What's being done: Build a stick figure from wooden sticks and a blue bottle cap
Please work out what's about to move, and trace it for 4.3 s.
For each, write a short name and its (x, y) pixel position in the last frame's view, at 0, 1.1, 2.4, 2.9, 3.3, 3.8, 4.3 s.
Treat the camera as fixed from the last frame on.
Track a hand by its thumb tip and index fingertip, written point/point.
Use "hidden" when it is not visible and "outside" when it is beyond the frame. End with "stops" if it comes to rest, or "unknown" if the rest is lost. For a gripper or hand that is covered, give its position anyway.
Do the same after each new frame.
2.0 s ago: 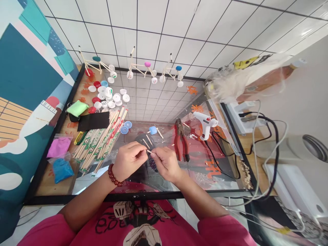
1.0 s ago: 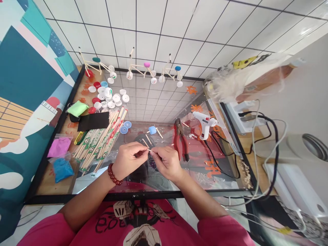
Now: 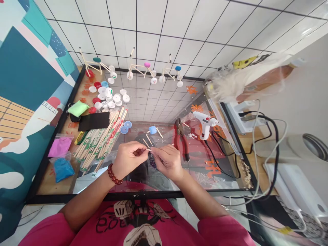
short wooden stick piece: (149, 150) (148, 149) (146, 162) stops
left hand: (147, 150)/(148, 152) (144, 148)/(150, 149) (151, 137)/(150, 124) (148, 131)/(147, 133) (147, 132)/(147, 134) stops
right hand: (154, 152)/(150, 151) (155, 152)/(148, 148) (159, 136)/(163, 133) (162, 135)/(162, 136) stops

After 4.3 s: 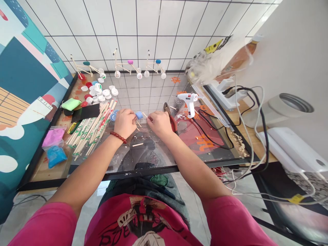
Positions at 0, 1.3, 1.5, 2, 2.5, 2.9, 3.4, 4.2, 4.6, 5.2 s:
short wooden stick piece: (138, 145) (138, 145) (138, 145) (138, 145) (138, 145) (138, 145) (138, 145) (138, 145) (129, 146) (138, 140)
left hand: (134, 118)/(137, 121) (136, 117)/(136, 117) (136, 117)/(136, 119) (134, 117)/(136, 120) (134, 117)/(136, 120) (135, 116)/(136, 119) (137, 117)/(135, 118) (113, 109)/(116, 111) (86, 102)/(91, 99) (106, 120)/(99, 124)
right hand: (148, 118)/(149, 120) (146, 118)/(149, 119) (149, 117)/(149, 119) (149, 117)/(148, 119) (148, 117)/(147, 119) (148, 115)/(147, 117) (155, 110)/(153, 113) (151, 114)/(150, 115) (130, 147)/(133, 145) (170, 106)/(167, 108)

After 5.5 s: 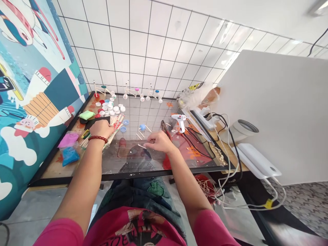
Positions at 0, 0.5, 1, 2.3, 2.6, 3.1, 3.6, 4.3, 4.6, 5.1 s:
short wooden stick piece: (142, 146) (149, 138) stops
clear printed chopstick wrapper: (112, 125) (107, 111) hidden (118, 126) (126, 133) (142, 129) (151, 118) (163, 130) (136, 115) (63, 95)
long wooden chopstick: hidden hidden hidden (118, 126) (126, 133) (142, 129) (150, 120) (126, 136) (131, 137) (130, 131)
long wooden chopstick: hidden hidden hidden (118, 126) (126, 133) (142, 129) (150, 120) (127, 136) (132, 137) (127, 134)
left hand: (114, 128)/(110, 131) (108, 118)/(106, 116) unknown
right hand: (145, 142)/(148, 142) (153, 140)/(152, 141) (188, 123)/(185, 123) (164, 120)/(164, 118) (153, 123)/(151, 123) (153, 106)/(150, 115) (148, 120)/(144, 127) (164, 136)/(157, 140) (142, 123)/(138, 121) (133, 143)/(131, 144)

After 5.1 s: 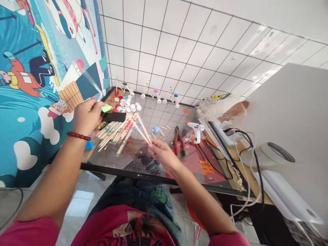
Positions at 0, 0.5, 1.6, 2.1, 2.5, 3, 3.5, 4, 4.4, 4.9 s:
clear printed chopstick wrapper: (92, 85) hidden (94, 115) stops
long wooden chopstick: (145, 131) (155, 120) (133, 124) (146, 134) (142, 137) (150, 140) (132, 123) (136, 127) (135, 125) (138, 127)
long wooden chopstick: (142, 133) (151, 120) (143, 130) (149, 144) (148, 146) (146, 144) stops
red-handled pliers: (178, 141) (178, 141) (178, 141) (178, 141) (178, 141) (178, 141) (178, 138) (187, 136) (185, 120) (174, 120)
left hand: (104, 104)/(104, 111) (118, 115)/(118, 112) (136, 113)/(137, 112) (151, 123)/(153, 120) (148, 124)/(150, 124) (159, 135)/(160, 139) (134, 110)/(137, 109) (138, 116)/(142, 114) (137, 115)/(140, 113) (142, 118)/(145, 117)
right hand: (147, 143)/(144, 143) (156, 132)/(152, 136) (149, 144)/(152, 153) (150, 149)/(152, 155) (148, 147)/(153, 154) (166, 131)/(162, 136) (175, 144)/(179, 147) (186, 148)/(190, 145) (179, 138)/(184, 128) (171, 133)/(171, 130)

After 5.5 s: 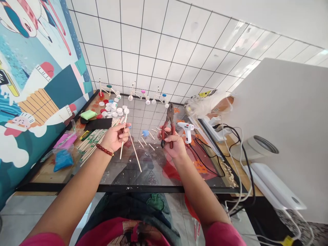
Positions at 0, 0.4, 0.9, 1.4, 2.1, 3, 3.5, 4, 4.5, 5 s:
long wooden chopstick: (124, 135) (123, 135) (118, 130) (124, 135) (142, 146) (124, 133) (125, 135) (128, 136) (130, 136) (131, 137)
red-handled pliers: (169, 124) (167, 124) (180, 122) (166, 125) (167, 124) (159, 129) (149, 136) (148, 137) (146, 137) (149, 138)
left hand: (126, 125)/(128, 125) (126, 125)/(127, 126) (119, 122)/(121, 122) (128, 126)/(130, 127) (157, 148)/(153, 141) (129, 125)/(133, 125) (133, 128)/(134, 130) (137, 130)/(136, 134) (140, 132)/(137, 137) (140, 133)/(139, 138)
right hand: (166, 140)/(167, 131) (165, 141)/(163, 129) (172, 138)/(175, 129) (164, 143)/(162, 133) (154, 142)/(162, 141) (161, 151)/(159, 141) (158, 155)/(147, 145) (156, 156)/(144, 145) (153, 149)/(148, 150) (152, 148)/(149, 145)

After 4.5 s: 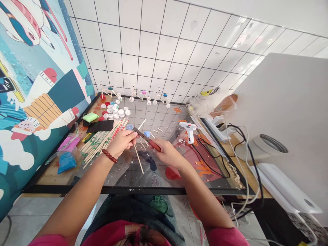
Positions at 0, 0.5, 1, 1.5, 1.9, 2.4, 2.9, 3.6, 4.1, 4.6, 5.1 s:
long wooden chopstick: (131, 138) (133, 139) (133, 141) (134, 140) (133, 139) (131, 139) (130, 138) (134, 139) (134, 140) (136, 144) (139, 144)
red-handled pliers: (147, 139) (148, 139) (147, 140) (148, 140) (148, 140) (147, 139) (146, 139) (148, 141) (150, 139) (152, 143) (152, 145)
right hand: (155, 151)/(150, 151) (153, 149)/(150, 146) (152, 150)/(147, 144) (153, 149)/(150, 144) (152, 149)/(150, 142) (149, 150)/(146, 140) (149, 150)/(148, 145) (156, 154)/(152, 147) (159, 155)/(155, 135) (161, 155)/(161, 130) (158, 154)/(158, 136)

